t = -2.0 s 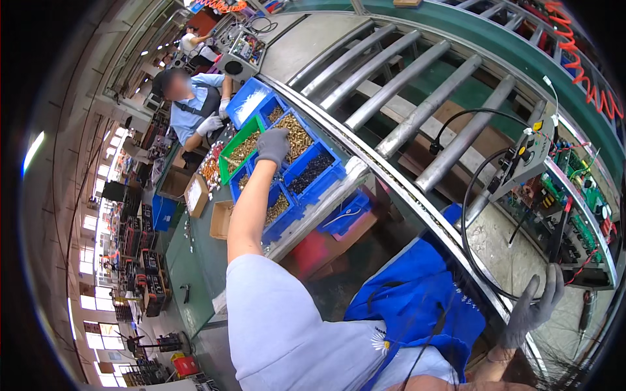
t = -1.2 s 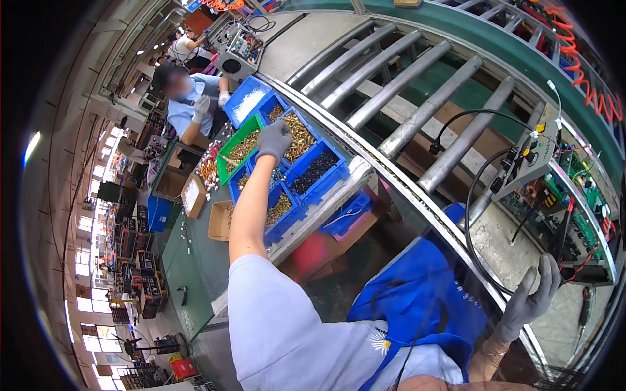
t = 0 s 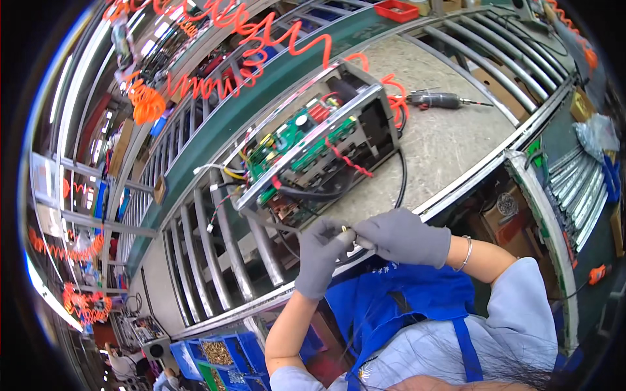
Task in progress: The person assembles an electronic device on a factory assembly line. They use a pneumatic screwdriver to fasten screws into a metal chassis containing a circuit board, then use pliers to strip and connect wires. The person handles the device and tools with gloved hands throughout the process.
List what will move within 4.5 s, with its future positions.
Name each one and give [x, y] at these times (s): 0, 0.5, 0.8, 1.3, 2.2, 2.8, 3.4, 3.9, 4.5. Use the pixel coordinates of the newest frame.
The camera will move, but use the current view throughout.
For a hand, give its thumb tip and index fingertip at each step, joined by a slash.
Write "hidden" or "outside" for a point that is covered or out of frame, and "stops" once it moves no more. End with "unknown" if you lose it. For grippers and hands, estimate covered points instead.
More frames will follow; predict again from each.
small brass screw: [344, 230] [353, 116] [350, 118] hidden hidden [255, 126] [293, 181] [290, 175] [304, 148]
left hand: [347, 234]/[346, 229] [327, 156]/[331, 135] [343, 188]/[353, 179] [344, 213]/[344, 194] [354, 254]/[332, 213] [277, 185]/[266, 159] [280, 187]/[273, 158] [280, 190]/[275, 165] [281, 189]/[278, 165]
right hand: [364, 242]/[360, 233] [357, 123]/[359, 126] [352, 123]/[356, 125] [352, 114]/[365, 134] [336, 237]/[330, 240] [259, 135]/[259, 129] [300, 191]/[298, 185] [295, 183]/[297, 176] [289, 181]/[297, 179]

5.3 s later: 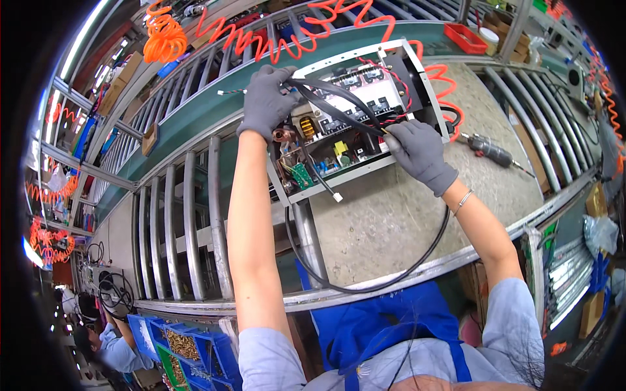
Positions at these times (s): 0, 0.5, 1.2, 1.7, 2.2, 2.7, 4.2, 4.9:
metal chassis with circuit board: [350, 119] [361, 145] [370, 202] [370, 202] [370, 202] [370, 202] [370, 202] [359, 210]
gray pneumatic screwdriver: [493, 153] [493, 153] [493, 153] [493, 153] [515, 152] [603, 132] [411, 40] [289, 47]
small brass screw: [384, 130] [394, 139] [434, 179] hidden hidden hidden [284, 138] [303, 153]
left hand: [295, 95]/[294, 70] [317, 119]/[316, 104] [350, 144]/[360, 133] [297, 166]/[304, 148] [258, 185]/[273, 177] [361, 209]/[369, 191] [309, 183]/[309, 144] [307, 178]/[305, 163]
right hand: [388, 139]/[391, 132] [398, 147]/[399, 141] [441, 201]/[449, 180] [497, 139]/[484, 116] [517, 154]/[513, 138] [591, 140]/[587, 126] [364, 23]/outside [264, 70]/[256, 50]

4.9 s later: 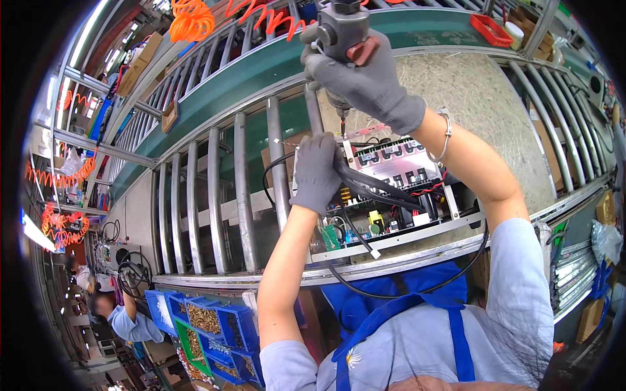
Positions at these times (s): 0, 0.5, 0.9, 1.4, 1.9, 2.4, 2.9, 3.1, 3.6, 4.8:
gray pneumatic screwdriver: [340, 44] [322, 40] [311, 46] [316, 44] [312, 32] [298, 28] [292, 31] [293, 29] [288, 35] [519, 124]
left hand: [337, 158]/[335, 144] [339, 165]/[338, 139] [337, 166]/[338, 137] [335, 165]/[336, 137] [332, 163]/[336, 142] [330, 166]/[335, 140] [329, 164]/[335, 139] [329, 164]/[335, 139] [329, 163]/[334, 139] [293, 166]/[292, 157]
right hand: [310, 59]/[301, 40] [292, 52]/[296, 44] [289, 48]/[298, 45] [290, 52]/[297, 45] [286, 57]/[301, 51] [276, 51]/[284, 49] [269, 54]/[281, 51] [273, 52]/[283, 51] [266, 59]/[280, 53] [516, 132]/[521, 128]

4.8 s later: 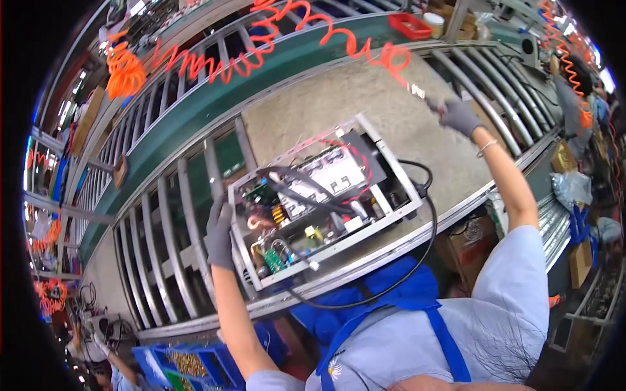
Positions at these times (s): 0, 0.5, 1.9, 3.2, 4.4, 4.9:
metal chassis with circuit board: [318, 200] [315, 215] [344, 182] [365, 162] [319, 193] [314, 188]
gray pneumatic screwdriver: [442, 109] [418, 173] stops
left hand: [229, 201]/[229, 193] [208, 189]/[230, 191] [247, 146]/[255, 154] [309, 167]/[300, 155] [252, 255]/[227, 246] [266, 285]/[235, 279]
right hand: [441, 117]/[447, 112] [467, 131]/[475, 135] [468, 126]/[480, 134] [443, 124]/[448, 127] [405, 172]/[413, 155] [417, 243]/[417, 236]

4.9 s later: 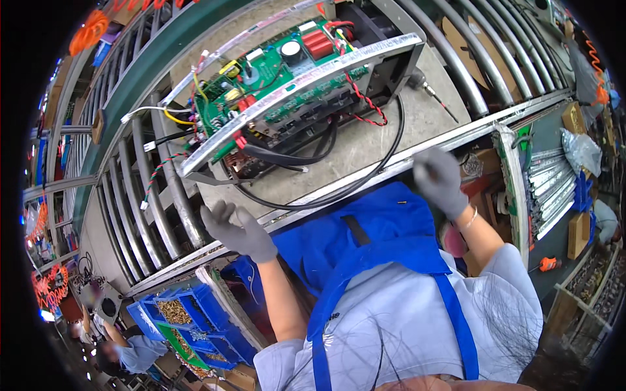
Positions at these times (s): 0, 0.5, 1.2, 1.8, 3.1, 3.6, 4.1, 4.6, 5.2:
gray pneumatic screwdriver: [417, 80] [417, 80] [417, 80] hidden hidden [368, 133] [347, 154] [466, 145] [446, 151]
left hand: [240, 208]/[204, 204] [298, 213]/[284, 197] [355, 77]/[366, 41] [363, 79]/[372, 27] [206, 309]/[202, 310] [207, 310]/[205, 306] [195, 315]/[195, 314] [269, 230]/[277, 211] [254, 193]/[270, 179]
right hand: [416, 161]/[418, 152] [403, 201]/[404, 199] [377, 76]/[377, 58] [399, 73]/[414, 32] [459, 43]/[450, 30] [314, 183]/[301, 165] [329, 182]/[316, 161] [478, 213]/[486, 153] [453, 213]/[485, 157]

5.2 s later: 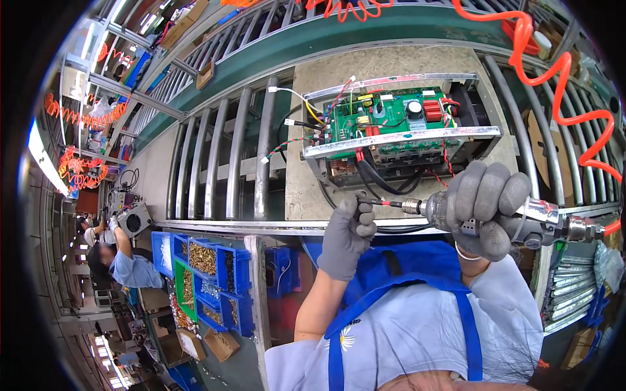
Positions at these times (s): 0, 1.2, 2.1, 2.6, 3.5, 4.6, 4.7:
gray pneumatic screwdriver: [489, 215] [495, 165] [386, 115] [234, 65] [206, 75] [189, 85] [198, 80]
yellow-green ground wire: hidden [351, 161] [338, 149] [346, 142] [347, 143] [331, 144] [333, 143]
left hand: [344, 196]/[359, 192] [342, 162]/[351, 170] [331, 158]/[317, 149] [337, 157]/[318, 150] [340, 158]/[323, 144] [316, 147]/[312, 146] [317, 147]/[313, 147]
right hand: [479, 235]/[506, 215] [524, 196]/[550, 164] [332, 132]/[321, 72] [214, 106]/[199, 85] [195, 114]/[206, 95] [179, 113]/[188, 96] [181, 108]/[193, 93]

